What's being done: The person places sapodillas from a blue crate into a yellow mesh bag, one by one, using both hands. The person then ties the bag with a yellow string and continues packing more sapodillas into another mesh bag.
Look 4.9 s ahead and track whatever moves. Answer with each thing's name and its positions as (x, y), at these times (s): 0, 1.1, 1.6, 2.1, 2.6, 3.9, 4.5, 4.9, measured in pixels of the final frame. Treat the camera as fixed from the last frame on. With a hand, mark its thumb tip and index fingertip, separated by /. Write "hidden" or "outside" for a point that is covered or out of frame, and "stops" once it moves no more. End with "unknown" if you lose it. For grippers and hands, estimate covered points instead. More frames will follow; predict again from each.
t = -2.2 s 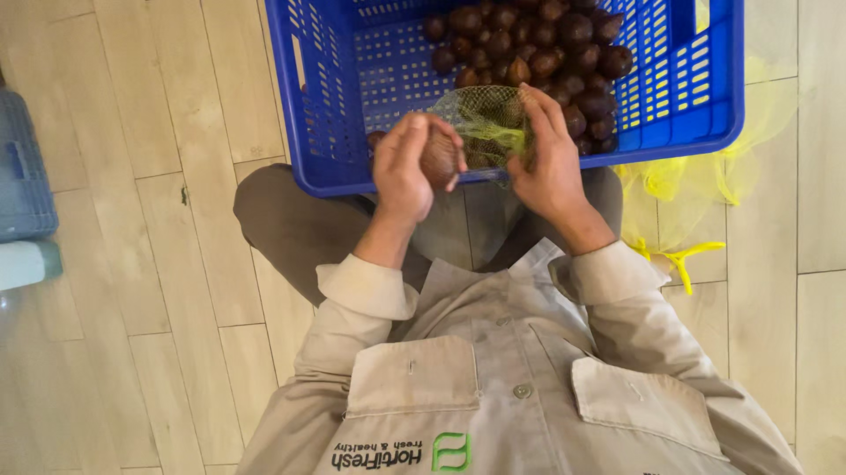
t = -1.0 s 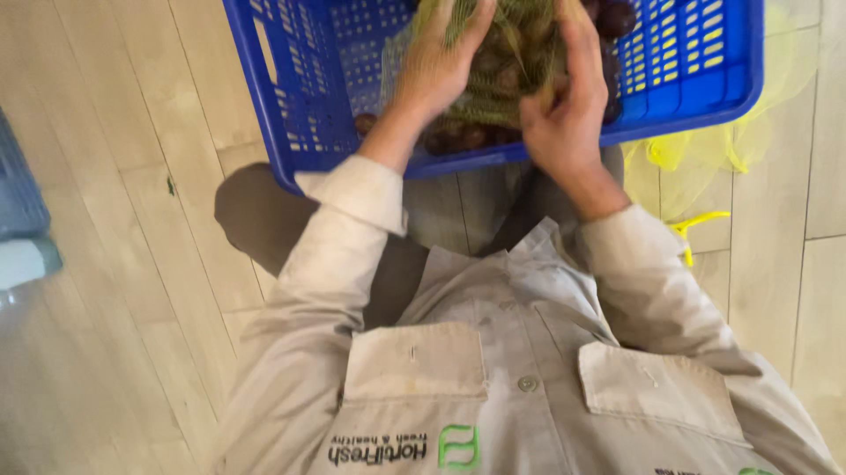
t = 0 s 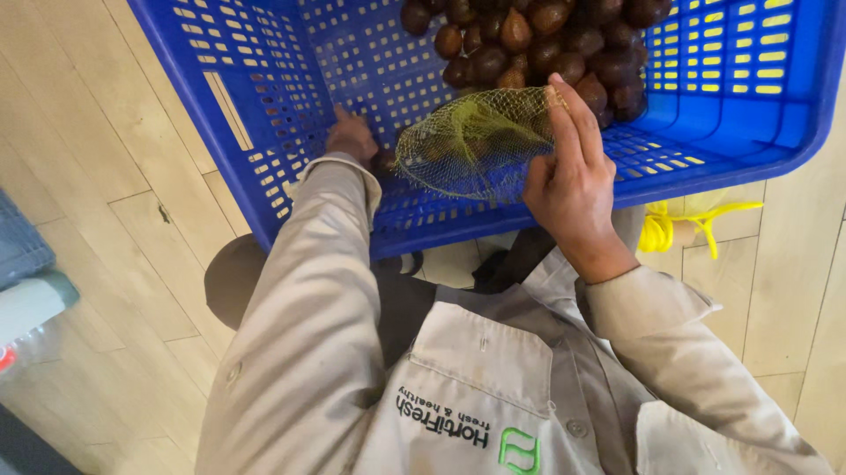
yellow mesh bag: (476, 139) (483, 139) (496, 132) (492, 130) (503, 131) (513, 137) (487, 152) (489, 148)
brown sapodilla: hidden (402, 64) (428, 192) (441, 179) (451, 164) hidden hidden hidden
left hand: (371, 138)/(348, 95) (430, 98)/(412, 30) (418, 172)/(439, 159) (437, 149)/(443, 151) (476, 187)/(462, 121) (457, 90)/(480, 85) (434, 134)/(414, 108) (395, 10)/(417, 14)
right hand: (558, 152)/(552, 91) (546, 138)/(546, 78) (545, 135)/(541, 80) (541, 137)/(536, 82) (541, 138)/(536, 83) (571, 138)/(582, 79) (557, 153)/(551, 105) (557, 144)/(553, 97)

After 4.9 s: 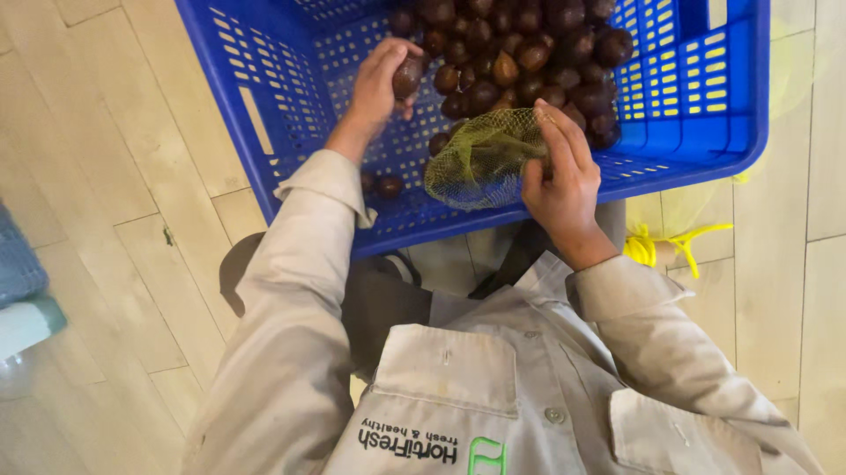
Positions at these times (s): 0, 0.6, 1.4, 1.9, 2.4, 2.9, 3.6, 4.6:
yellow mesh bag: (485, 158) (495, 130) (485, 156) (481, 155) (480, 153) (483, 150) (488, 153) (500, 149)
brown sapodilla: (407, 75) (498, 185) hidden hidden hidden hidden hidden hidden
brown sapodilla: hidden hidden hidden hidden (398, 103) (410, 130) (432, 149) (455, 159)
left hand: (402, 49)/(421, 54) (496, 152)/(512, 162) (419, 154)/(417, 148) (442, 153)/(428, 163) (397, 84)/(403, 71) (435, 135)/(422, 99) (414, 117)/(426, 119) (462, 170)/(460, 125)
right hand: (544, 155)/(540, 112) (524, 157)/(524, 102) (549, 155)/(546, 111) (544, 161)/(538, 119) (540, 152)/(535, 107) stops

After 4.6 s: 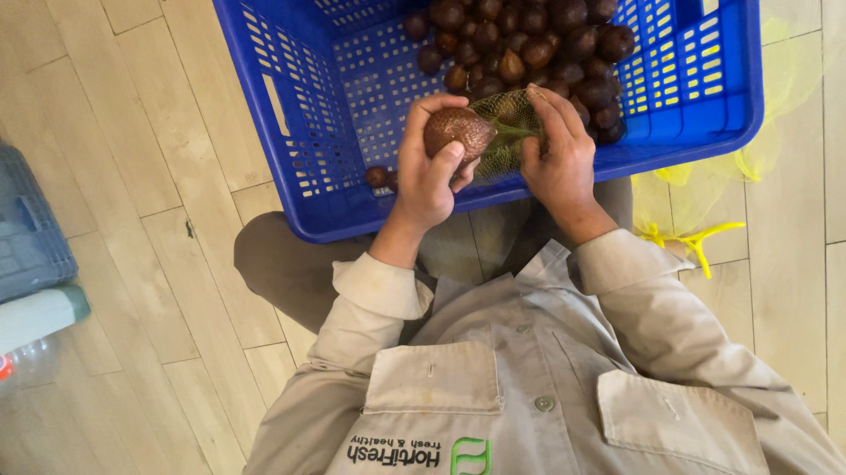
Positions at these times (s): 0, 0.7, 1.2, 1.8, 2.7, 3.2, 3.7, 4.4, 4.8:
yellow mesh bag: (502, 132) (498, 137) (499, 142) (502, 144) (487, 147) (486, 142) (506, 121) (487, 130) (484, 133)
brown sapodilla: (456, 135) (198, 147) (319, 193) hidden hidden hidden hidden hidden hidden
brown sapodilla: hidden hidden hidden hidden (431, 84) (415, 125) (487, 169) (491, 131) (497, 126)
left hand: (462, 144)/(462, 103) (183, 137)/(181, 132) (316, 186)/(315, 176) (355, 112)/(343, 101) (440, 62)/(441, 53) (416, 122)/(424, 100) (475, 136)/(489, 143) (418, 146)/(437, 127) (441, 175)/(438, 173)
right hand: (539, 136)/(533, 90) (558, 130)/(539, 87) (575, 140)/(556, 94) (561, 139)/(554, 90) (540, 140)/(533, 98) (533, 135)/(526, 93) (532, 140)/(528, 92) (542, 142)/(539, 93) (543, 146)/(537, 100)

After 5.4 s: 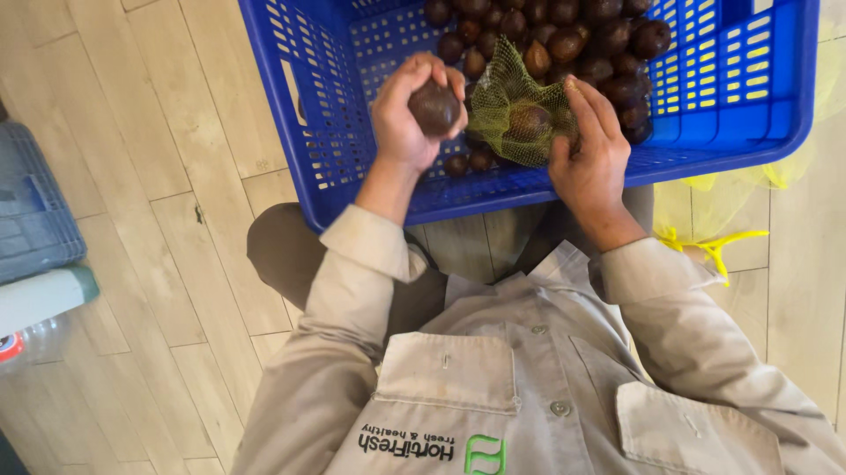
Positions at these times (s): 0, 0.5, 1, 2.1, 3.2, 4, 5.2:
yellow mesh bag: (518, 112) (517, 115) (520, 115) (532, 105) (533, 100) (519, 100) (510, 113)
brown sapodilla: (434, 107) (427, 128) (455, 100) hidden hidden hidden hidden
brown sapodilla: hidden hidden hidden hidden (452, 120) (519, 109) hidden
left hand: (420, 64)/(439, 77) (422, 98)/(424, 84) (430, 87)/(472, 90) (429, 87)/(429, 89) (457, 93)/(465, 95) (521, 70)/(536, 85) (432, 90)/(445, 101)
right hand: (572, 133)/(570, 83) (568, 134)/(565, 84) (566, 137)/(564, 85) (578, 140)/(581, 89) (573, 136)/(573, 89) (558, 146)/(552, 97) (569, 145)/(567, 100)

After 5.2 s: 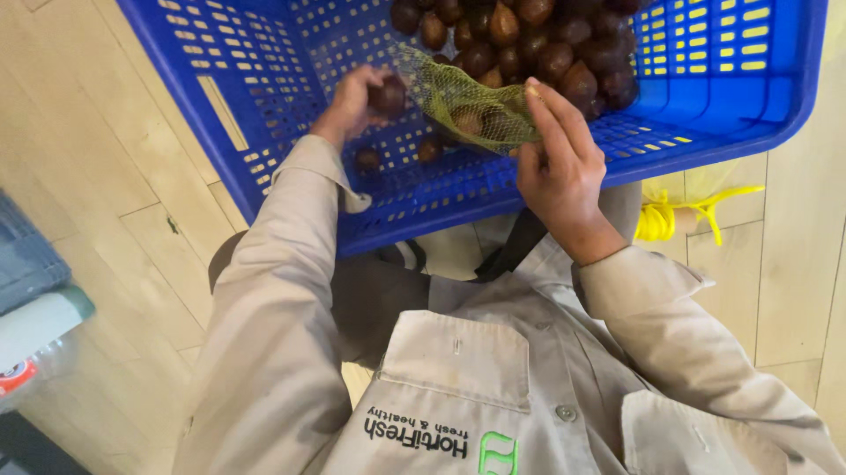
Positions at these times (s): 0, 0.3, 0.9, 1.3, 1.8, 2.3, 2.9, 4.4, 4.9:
brown sapodilla: (386, 95) (376, 77) (415, 160) (423, 163) (411, 168) (396, 132) (413, 104) hidden hidden
left hand: (388, 69)/(405, 77) (363, 44)/(391, 51) (399, 123)/(429, 107) (409, 128)/(427, 107) (410, 138)/(411, 125) (377, 112)/(387, 98) (418, 118)/(420, 80) (358, 24)/(370, 34) (382, 131)/(368, 130)
right hand: (540, 137)/(532, 91) (539, 127)/(530, 78) (536, 121)/(527, 75) (534, 124)/(524, 78) (533, 124)/(524, 80) (530, 125)/(521, 82) (531, 127)/(522, 83) (544, 127)/(532, 82) (534, 138)/(520, 97)

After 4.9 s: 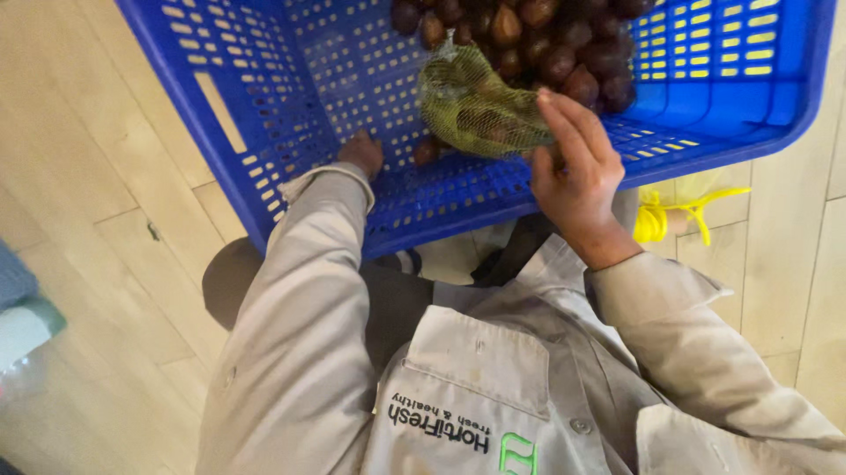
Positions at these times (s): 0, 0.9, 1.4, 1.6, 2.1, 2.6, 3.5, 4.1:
yellow mesh bag: (478, 106) (505, 126) (568, 38) outside (403, 70) (416, 70) (434, 105) (431, 110)
brown sapodilla: hidden hidden (508, 98) (240, 37) outside outside (282, 22) (279, 22)
left hand: (382, 133)/(367, 133) (485, 150)/(497, 78) outside unknown
right hand: (553, 139)/(544, 99) (547, 130)/(533, 94) (692, 1)/outside outside (474, 90)/(417, 49) (529, 69)/(437, 49) (501, 127)/(457, 78) (500, 135)/(451, 84)

